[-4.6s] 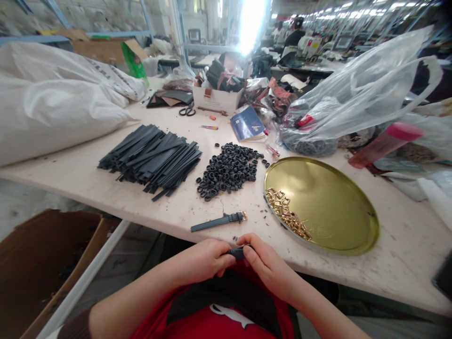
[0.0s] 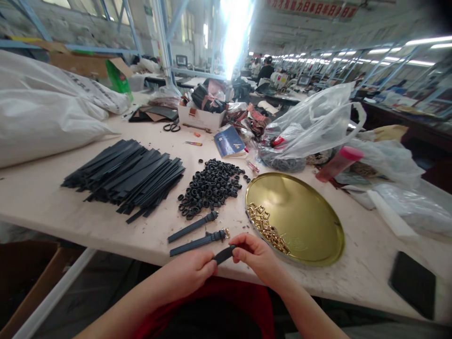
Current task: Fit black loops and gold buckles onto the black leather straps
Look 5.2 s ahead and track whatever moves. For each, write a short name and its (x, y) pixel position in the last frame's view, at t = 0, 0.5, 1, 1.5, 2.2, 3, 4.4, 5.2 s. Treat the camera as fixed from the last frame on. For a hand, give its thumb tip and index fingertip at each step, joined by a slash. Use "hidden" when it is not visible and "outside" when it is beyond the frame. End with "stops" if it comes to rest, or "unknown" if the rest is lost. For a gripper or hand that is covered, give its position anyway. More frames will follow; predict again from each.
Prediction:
black leather strap: (222, 255) (226, 239) (230, 238) (225, 245) (222, 242) (225, 257) (216, 244) (209, 220)
gold buckle: hidden hidden (250, 210) (250, 209) (232, 248) (223, 259) hidden hidden
black loop: hidden hidden hidden hidden hidden hidden (238, 194) (225, 212)
left hand: (218, 262)/(215, 276) (223, 240)/(227, 246) (229, 240)/(226, 251) (225, 246)/(223, 255) (230, 246)/(228, 250) (229, 261)/(225, 271) (219, 243)/(218, 250) (213, 222)/(213, 229)
right hand: (232, 250)/(232, 245) (250, 215)/(250, 216) (253, 212)/(255, 215) (252, 212)/(255, 220) (237, 241)/(231, 249) (231, 252)/(228, 261) (241, 198)/(240, 197) (227, 211)/(226, 213)

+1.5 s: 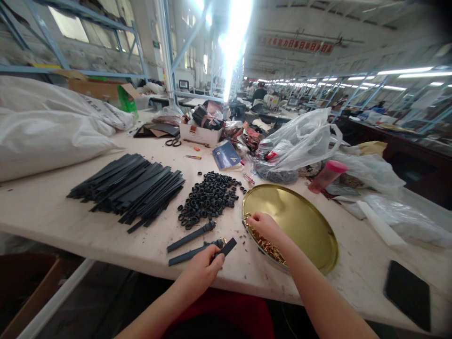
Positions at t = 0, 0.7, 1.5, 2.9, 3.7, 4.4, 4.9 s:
black leather strap: (223, 251) (220, 249) (223, 263) (214, 252) (208, 228) (211, 254) (209, 260)
gold buckle: (247, 218) (230, 253) (222, 265) hidden hidden (213, 251) (218, 255)
black loop: hidden hidden hidden (236, 204) (223, 220) (219, 245) (219, 263)
left hand: (223, 253)/(222, 262) (228, 253)/(226, 257) (227, 266)/(223, 277) (218, 250)/(217, 258) (212, 229)/(212, 237) (213, 259)/(216, 249) (216, 261)/(209, 262)
right hand: (249, 221)/(252, 229) (234, 247)/(229, 256) (228, 258)/(226, 267) (238, 208)/(237, 207) (225, 218)/(224, 221) (219, 251)/(220, 255) (219, 257)/(217, 265)

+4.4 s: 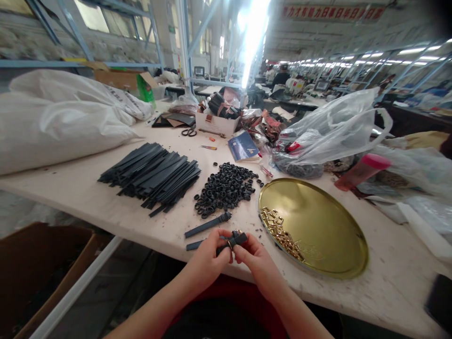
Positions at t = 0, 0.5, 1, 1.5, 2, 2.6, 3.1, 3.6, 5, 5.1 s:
black leather strap: (227, 244) (225, 247) (226, 254) (231, 268) (234, 279) (222, 233) (203, 229) (210, 229) stops
black leather strap: hidden hidden hidden hidden hidden hidden hidden (189, 198) (221, 252) (232, 238)
gold buckle: (230, 242) (234, 249) (243, 250) (252, 268) hidden hidden hidden (236, 225) stops
black loop: (236, 236) (236, 254) (233, 254) (235, 268) hidden hidden hidden (230, 224) hidden hidden
left hand: (229, 249)/(233, 240) (231, 251)/(225, 251) (233, 259)/(232, 260) (236, 274)/(236, 272) (237, 287)/(242, 284) (224, 245)/(225, 256) (170, 179)/(168, 179) (189, 201)/(187, 202) (233, 236)/(230, 238) (231, 243)/(229, 245)
right hand: (237, 242)/(236, 246) (235, 248)/(233, 255) (237, 247)/(241, 247) (238, 264)/(238, 267) (240, 279)/(239, 283) (228, 237)/(224, 241) (224, 225)/(222, 226) (236, 231)/(236, 217) (243, 222)/(240, 223) (242, 231)/(239, 232)

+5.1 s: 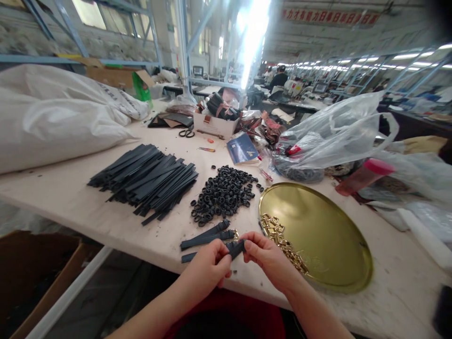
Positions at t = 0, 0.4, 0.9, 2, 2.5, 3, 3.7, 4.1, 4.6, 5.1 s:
black leather strap: (232, 251) (239, 273) (237, 249) (228, 268) (222, 284) (234, 269) (232, 277) (235, 280) (236, 281) (228, 257)
black loop: (242, 245) (246, 268) hidden hidden hidden hidden hidden hidden hidden hidden
gold buckle: hidden hidden (272, 217) (244, 246) (246, 271) (238, 268) (235, 276) (233, 279) (231, 280) hidden
left hand: (231, 258)/(229, 260) (241, 283)/(243, 268) (235, 253)/(236, 259) (247, 245)/(238, 254) (247, 264)/(240, 276) (241, 276)/(247, 279) (240, 279)/(235, 293) (241, 286)/(238, 296) (237, 287)/(232, 303) (232, 259)/(233, 255)
right hand: (243, 244)/(240, 245) (239, 275)/(239, 270) (277, 218)/(275, 220) (248, 246)/(250, 262) (244, 275)/(242, 257) (241, 267)/(239, 263) (245, 272)/(243, 281) (248, 268)/(245, 279) (240, 283)/(241, 284) (247, 225)/(242, 236)

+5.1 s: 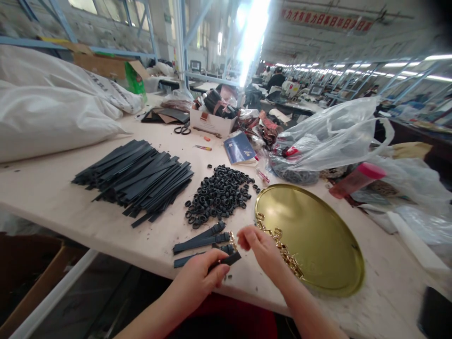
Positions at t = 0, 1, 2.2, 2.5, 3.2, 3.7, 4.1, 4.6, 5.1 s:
black leather strap: (223, 263) (226, 259) (214, 278) (217, 285) (219, 296) (220, 304) (221, 336) (224, 310) (204, 231)
gold buckle: hidden hidden (218, 271) (221, 275) (240, 284) hidden hidden hidden hidden
black loop: hidden (235, 252) (226, 273) (228, 280) (227, 292) (225, 302) hidden hidden hidden
left hand: (227, 265)/(228, 260) (226, 260)/(223, 272) (217, 276)/(221, 266) (222, 279)/(218, 269) (228, 304)/(230, 291) (226, 316)/(229, 295) outside (223, 311)/(221, 333) (165, 191)/(163, 191)
right hand: (243, 230)/(238, 240) (238, 247)/(237, 250) (233, 271)/(226, 269) (233, 276)/(224, 273) (230, 283)/(231, 274) (231, 299)/(227, 299) (231, 326)/(225, 329) (230, 302)/(223, 302) (221, 236)/(221, 228)

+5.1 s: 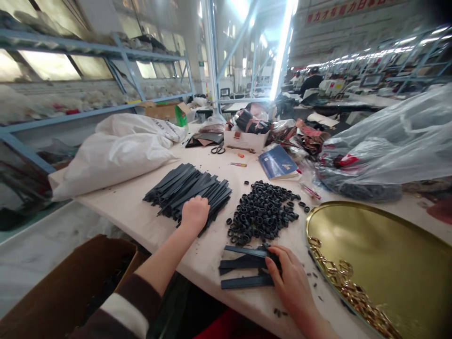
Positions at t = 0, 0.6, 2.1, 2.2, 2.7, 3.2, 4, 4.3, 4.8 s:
black leather strap: hidden (255, 253) (260, 284) (262, 289) (275, 286) (277, 286) (277, 286) (285, 304) (298, 287)
black loop: hidden hidden (286, 246) (287, 253) (287, 271) (286, 276) hidden hidden hidden
gold buckle: hidden hidden hidden hidden hidden hidden hidden (340, 271) (324, 281)
left hand: (211, 208)/(209, 207) (226, 234)/(227, 235) (274, 262)/(274, 271) (276, 266)/(275, 275) (274, 286)/(272, 296) (276, 293)/(274, 308) (279, 296)/(278, 308) (288, 310)/(285, 326) (311, 299)/(307, 298)
right hand: (269, 259)/(268, 250) (296, 272)/(277, 272) (288, 250)/(284, 240) (286, 257)/(283, 246) (295, 276)/(295, 271) (292, 281)/(289, 273) (342, 274)/(347, 277) (340, 276)/(345, 274) (326, 280)/(328, 282)

